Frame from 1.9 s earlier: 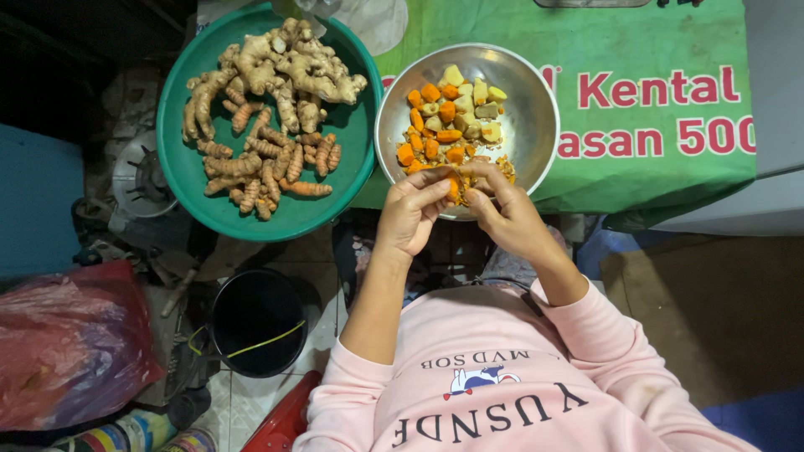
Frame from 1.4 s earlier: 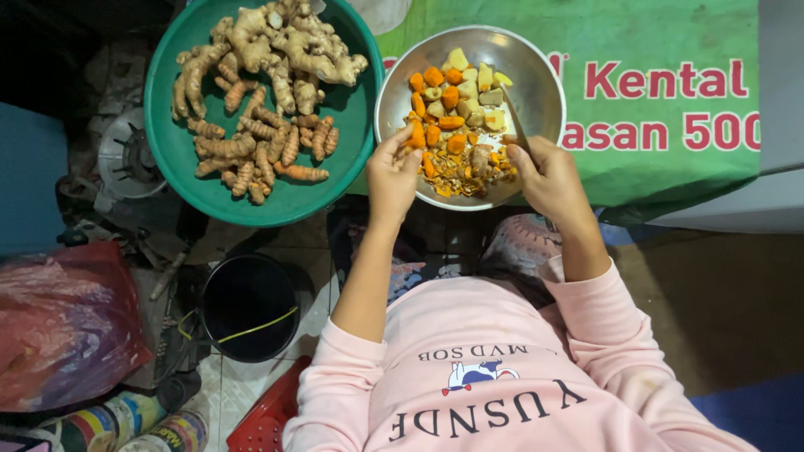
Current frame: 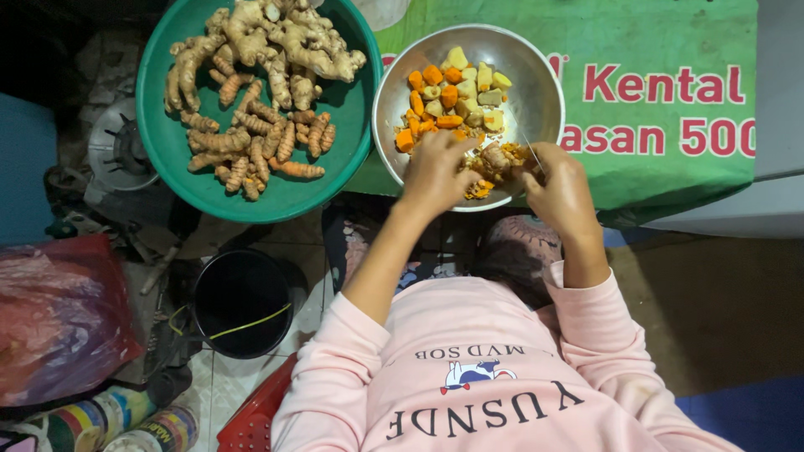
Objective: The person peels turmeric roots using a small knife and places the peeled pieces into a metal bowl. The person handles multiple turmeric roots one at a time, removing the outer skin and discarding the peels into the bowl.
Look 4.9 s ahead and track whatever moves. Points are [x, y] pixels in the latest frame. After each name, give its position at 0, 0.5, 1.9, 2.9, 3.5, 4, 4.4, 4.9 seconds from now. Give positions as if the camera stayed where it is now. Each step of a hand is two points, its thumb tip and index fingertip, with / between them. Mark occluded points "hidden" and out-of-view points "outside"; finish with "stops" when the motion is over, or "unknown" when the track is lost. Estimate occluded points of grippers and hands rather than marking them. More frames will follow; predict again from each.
small kitchen knife: [534, 156] [548, 163] [685, 144] hidden [469, 147] [457, 134] [436, 157] [445, 153]
round metal bowl: [467, 118] [471, 119] [587, 124] stops
small wooden cutting board: hidden hidden [449, 117] [449, 117] [442, 118] [429, 135] [419, 126] [419, 126]
stubby turmeric root: [495, 157] [495, 151] [559, 129] [459, 123] [429, 146] [405, 150] [394, 158] [403, 141]
left hand: [472, 179]/[471, 147] [468, 150]/[490, 146] [554, 142]/[556, 114] [461, 134]/[455, 104] [439, 151]/[439, 144] [428, 146]/[424, 131] [428, 152]/[427, 139] [431, 149]/[433, 136]
right hand: [517, 170]/[523, 148] [540, 174]/[542, 147] [678, 154]/[686, 128] [580, 135]/[577, 109] [467, 191]/[473, 141] [471, 183]/[460, 138] [456, 190]/[444, 158] [471, 193]/[457, 162]

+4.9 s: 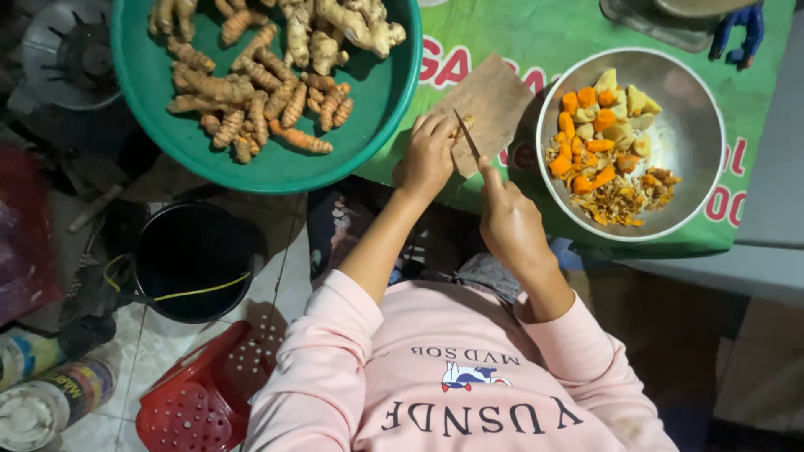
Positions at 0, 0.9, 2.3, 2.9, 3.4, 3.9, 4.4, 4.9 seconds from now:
small kitchen knife: [472, 147] [464, 143] [525, 160] [543, 137] [511, 167] [511, 167] [513, 172] [510, 164]
round metal bowl: [631, 144] [631, 144] [631, 144] [582, 159] [574, 155] stops
stubby turmeric root: [455, 127] [456, 134] [469, 138] [483, 139] [488, 139] [495, 139] [498, 141] [497, 146]
left hand: [450, 138]/[456, 125] [455, 143]/[461, 136] [476, 146]/[469, 128] [483, 152]/[481, 132] [485, 157]/[490, 128] [495, 158]/[501, 131] [499, 156]/[503, 130] [503, 159]/[506, 137]
right hand: [489, 194]/[484, 159] [479, 182]/[477, 156] [521, 191]/[530, 175] [541, 170]/[538, 141] [512, 192]/[522, 147] [512, 194]/[521, 149] [513, 192]/[517, 151] [508, 189]/[513, 158]

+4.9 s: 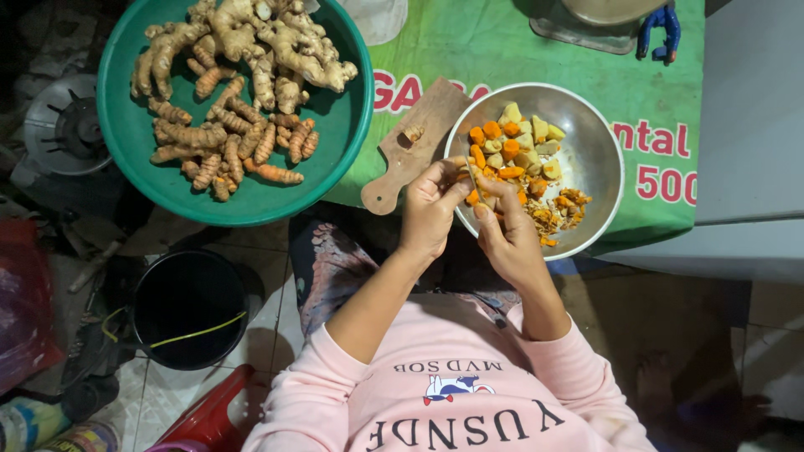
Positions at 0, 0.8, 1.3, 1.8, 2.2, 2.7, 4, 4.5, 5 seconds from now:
small kitchen knife: [476, 186] [483, 186] [498, 183] [510, 203] [483, 197] [480, 190] [497, 187] [522, 187] [511, 204]
stubby turmeric root: [464, 171] [471, 177] [470, 172] [473, 172] [473, 172] [473, 176] [481, 184] [475, 179] [473, 177]
right hand: [478, 208]/[478, 180] [482, 207]/[485, 176] [507, 188]/[493, 174] [510, 195]/[512, 174] [488, 219]/[490, 178] [487, 219]/[489, 180] [503, 201]/[500, 179] [528, 190]/[509, 186] [513, 196]/[510, 175]

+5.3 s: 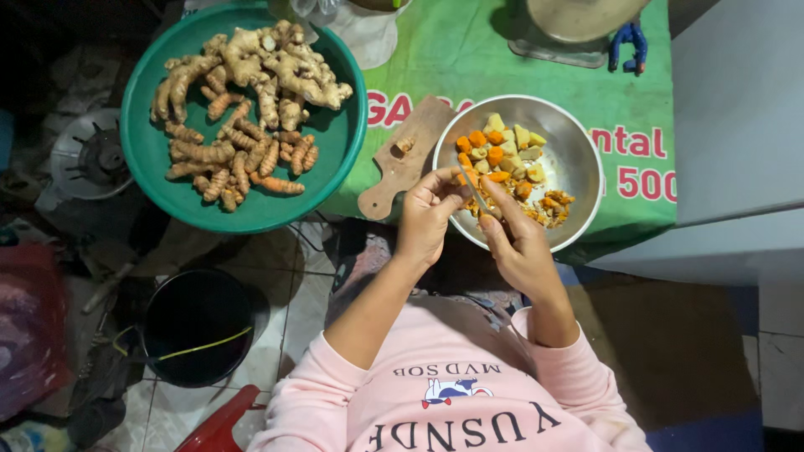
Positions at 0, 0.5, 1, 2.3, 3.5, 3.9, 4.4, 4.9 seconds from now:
small kitchen knife: [476, 193] [482, 191] [482, 189] [486, 203] [499, 215] [485, 210] [484, 210] [491, 202]
stubby turmeric root: [462, 183] [469, 186] [474, 190] [459, 200] [470, 194] [460, 201] [466, 199] [473, 201]
left hand: [465, 193]/[464, 171] [476, 196]/[478, 180] [479, 199]/[481, 184] [466, 204]/[463, 190] [463, 199]/[462, 187] [459, 204]/[459, 190] [462, 203]/[460, 191] [466, 205]/[466, 190]
right hand: [486, 221]/[487, 182] [488, 215]/[488, 190] [489, 219]/[489, 189] [492, 226]/[499, 187] [499, 221]/[490, 193] [488, 229]/[493, 198] [488, 230]/[493, 198] [501, 221]/[489, 210]

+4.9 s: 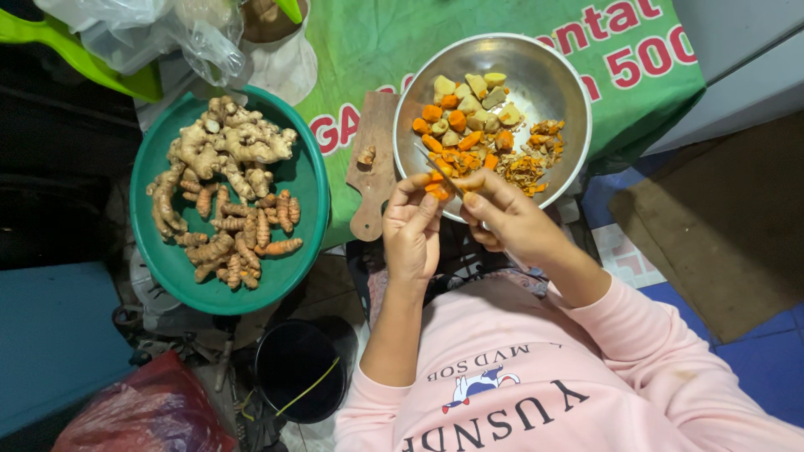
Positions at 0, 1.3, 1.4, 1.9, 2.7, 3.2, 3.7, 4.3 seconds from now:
small kitchen knife: [452, 183] [446, 193] [445, 191] [449, 187] [448, 193] [445, 188] [478, 188] [443, 196]
right hand: [470, 198]/[455, 191] [455, 205]/[448, 173] [454, 202]/[450, 174] [458, 195]/[453, 175] [461, 210]/[452, 170] [459, 204]/[451, 176] [473, 187]/[473, 181] [458, 215]/[448, 184]

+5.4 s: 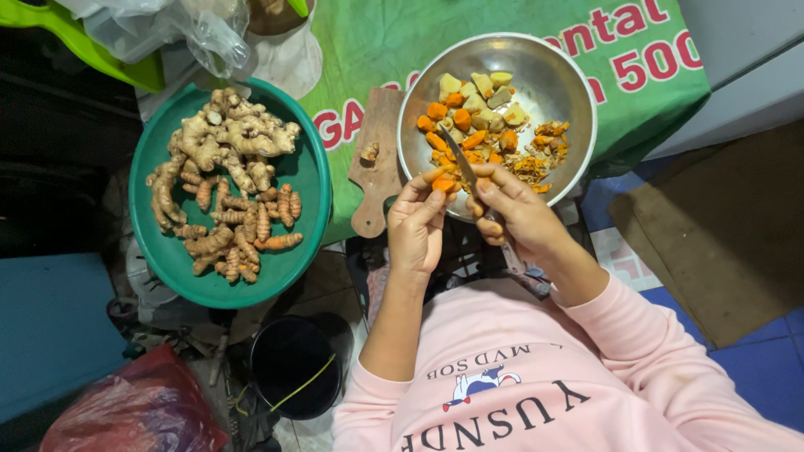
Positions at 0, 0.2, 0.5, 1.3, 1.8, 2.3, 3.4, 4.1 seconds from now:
small kitchen knife: [472, 183] [477, 168] [463, 187] [468, 186] [452, 197] [445, 193] [453, 190] [478, 166]
right hand: [486, 184]/[471, 174] [486, 182]/[469, 173] [472, 208]/[470, 172] [482, 187]/[462, 177] [464, 216]/[458, 177] [459, 211]/[452, 180] [462, 205]/[458, 171] [489, 174]/[474, 162]

